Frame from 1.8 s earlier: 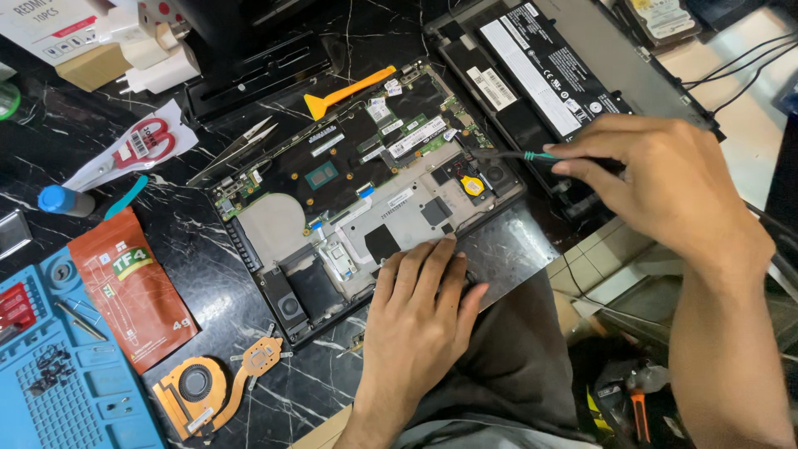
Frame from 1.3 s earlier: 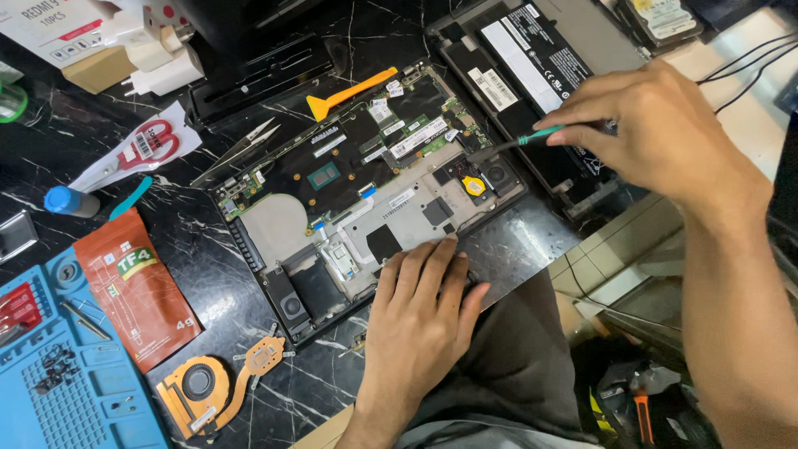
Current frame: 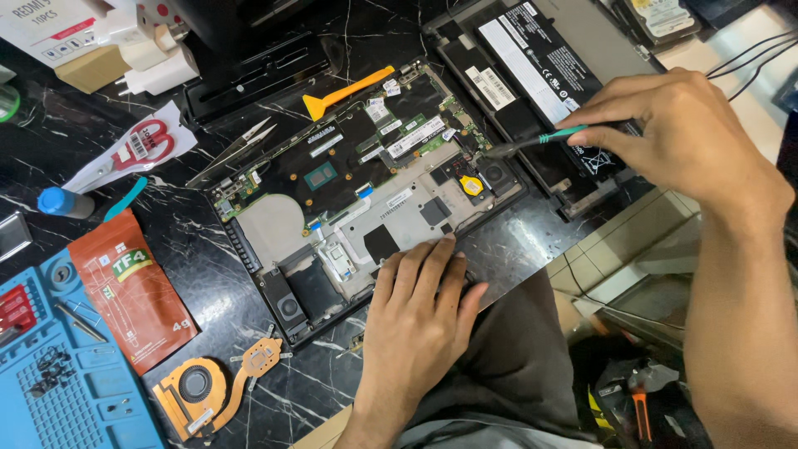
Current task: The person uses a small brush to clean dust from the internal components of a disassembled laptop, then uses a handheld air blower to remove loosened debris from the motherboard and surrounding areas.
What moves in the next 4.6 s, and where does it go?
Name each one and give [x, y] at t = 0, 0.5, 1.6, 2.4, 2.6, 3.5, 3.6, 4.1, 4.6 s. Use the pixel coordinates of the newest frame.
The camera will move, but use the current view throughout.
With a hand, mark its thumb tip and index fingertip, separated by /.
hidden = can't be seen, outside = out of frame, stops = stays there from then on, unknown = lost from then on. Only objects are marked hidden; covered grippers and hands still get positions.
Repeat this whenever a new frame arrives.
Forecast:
green and black toothbrush: [555, 135] [563, 133] [493, 130] [489, 146] [493, 144] [492, 149] [494, 146] [511, 145] [397, 234]
left hand: [488, 285]/[462, 261] [489, 285]/[460, 262] [484, 285]/[458, 261] [486, 287]/[457, 261] [485, 286]/[458, 262] [483, 287]/[457, 263] [483, 287]/[457, 263] [482, 288]/[454, 265] [404, 318]/[371, 308]
right hand: [571, 145]/[568, 131] [577, 145]/[572, 128] [502, 140]/[491, 126] [498, 152]/[485, 140] [502, 152]/[489, 140] [502, 158]/[490, 142] [505, 155]/[494, 139] [523, 158]/[511, 137] [424, 246]/[397, 218]

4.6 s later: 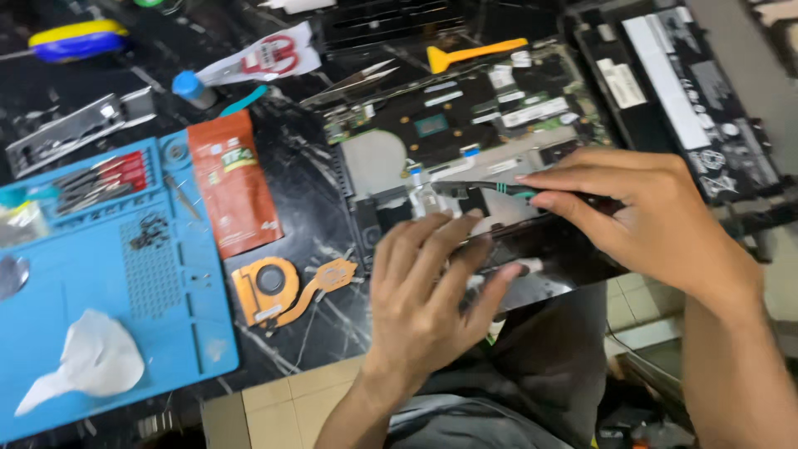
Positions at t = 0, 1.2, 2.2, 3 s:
green and black toothbrush: [517, 191] [284, 172] stops
black and grey screwdriver: [514, 271] [514, 271] [546, 278] [739, 21]
left hand: [520, 265]/[488, 248] [301, 268]/[310, 235] [477, 288]/[477, 264] [621, 224]/[567, 118]
right hand: [542, 209]/[521, 176] [457, 262]/[451, 243] [536, 276]/[537, 255] [731, 6]/outside

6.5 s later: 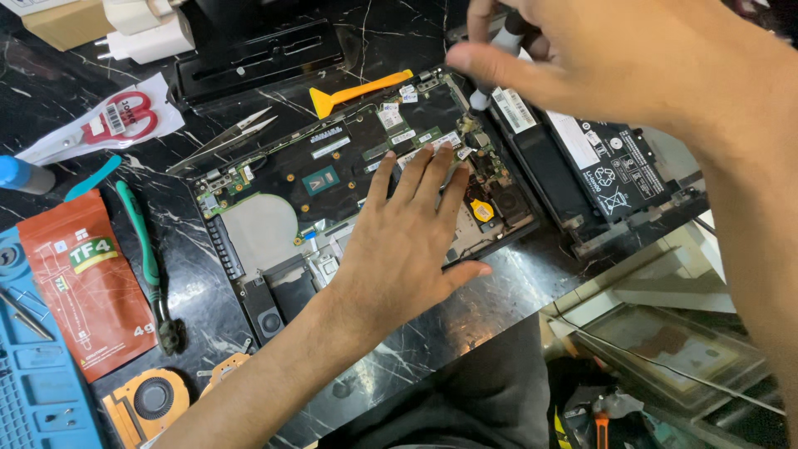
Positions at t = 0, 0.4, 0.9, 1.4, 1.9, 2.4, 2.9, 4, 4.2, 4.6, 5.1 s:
black and grey screwdriver: [494, 62] [500, 65] [503, 64] [519, 61] [538, 151] [464, 190] [439, 216] [424, 314] stops
left hand: [492, 270]/[462, 165] [491, 268]/[463, 166] [492, 270]/[463, 168] [491, 272]/[463, 168] [397, 231]/[379, 184] [299, 249]/[298, 247] [289, 338]/[336, 297] [332, 393]/[340, 388] [335, 392]/[338, 386] [374, 352]/[359, 332] [385, 179]/[389, 142]
right hand: [477, 44]/[485, 33] [508, 73]/[489, 40] [525, 77]/[493, 40] [505, 76]/[514, 31] [597, 129]/[591, 137] [504, 179]/[502, 190] [470, 200]/[475, 227] [446, 328]/[438, 288] [445, 327]/[441, 285] [467, 188]/[464, 171] [446, 161]/[439, 139]

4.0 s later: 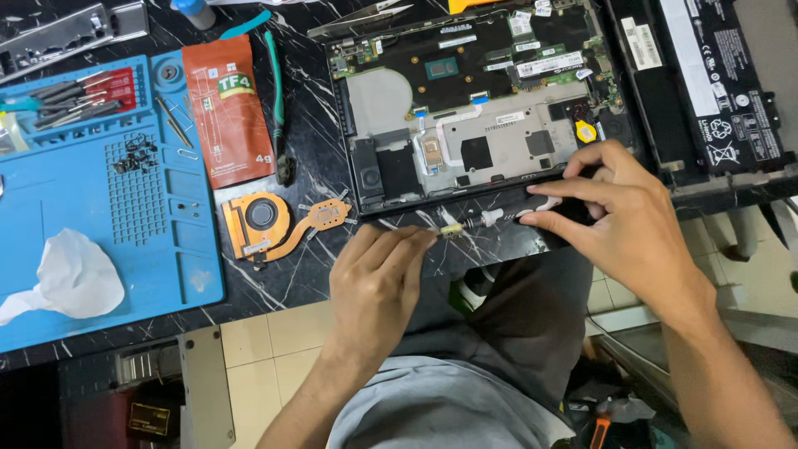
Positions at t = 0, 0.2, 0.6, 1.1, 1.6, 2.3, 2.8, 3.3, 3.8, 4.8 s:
left hand: [424, 239]/[432, 238] [430, 236]/[432, 233] [494, 185]/[481, 170] [513, 71]/[530, 34] [507, 72]/[519, 39] [510, 83]/[513, 58] [513, 116]/[514, 53] [506, 140]/[514, 45] stops
right hand: [529, 224]/[532, 188] [530, 222]/[536, 184] [592, 93]/[592, 78] [570, 74]/[568, 54] [574, 71]/[568, 51] [576, 68]/[564, 50] [580, 66]/[567, 47] [577, 65]/[569, 47] [578, 63]/[566, 42] [581, 58]/[568, 38]

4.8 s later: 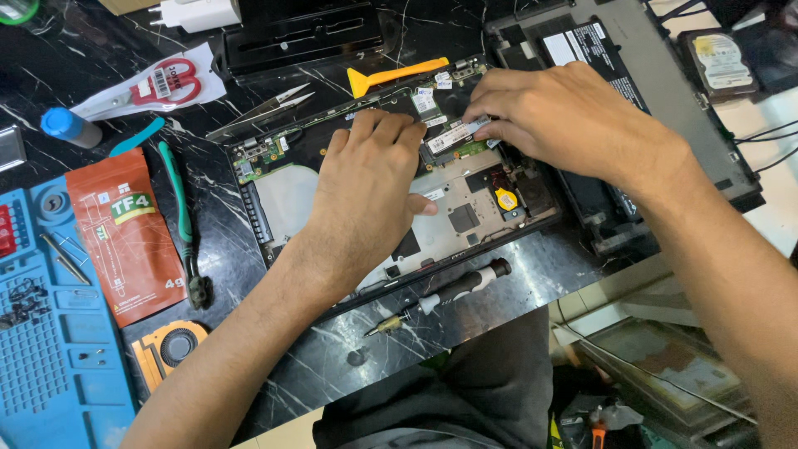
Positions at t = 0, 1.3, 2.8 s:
M.2 SSD with white label: [456, 135] [506, 110] [421, 213]
left hand: [433, 211]/[419, 127] [442, 211]/[436, 131] [407, 237]/[376, 155]
right hand: [485, 133]/[470, 113] [524, 124]/[514, 102] [438, 253]/[459, 217]

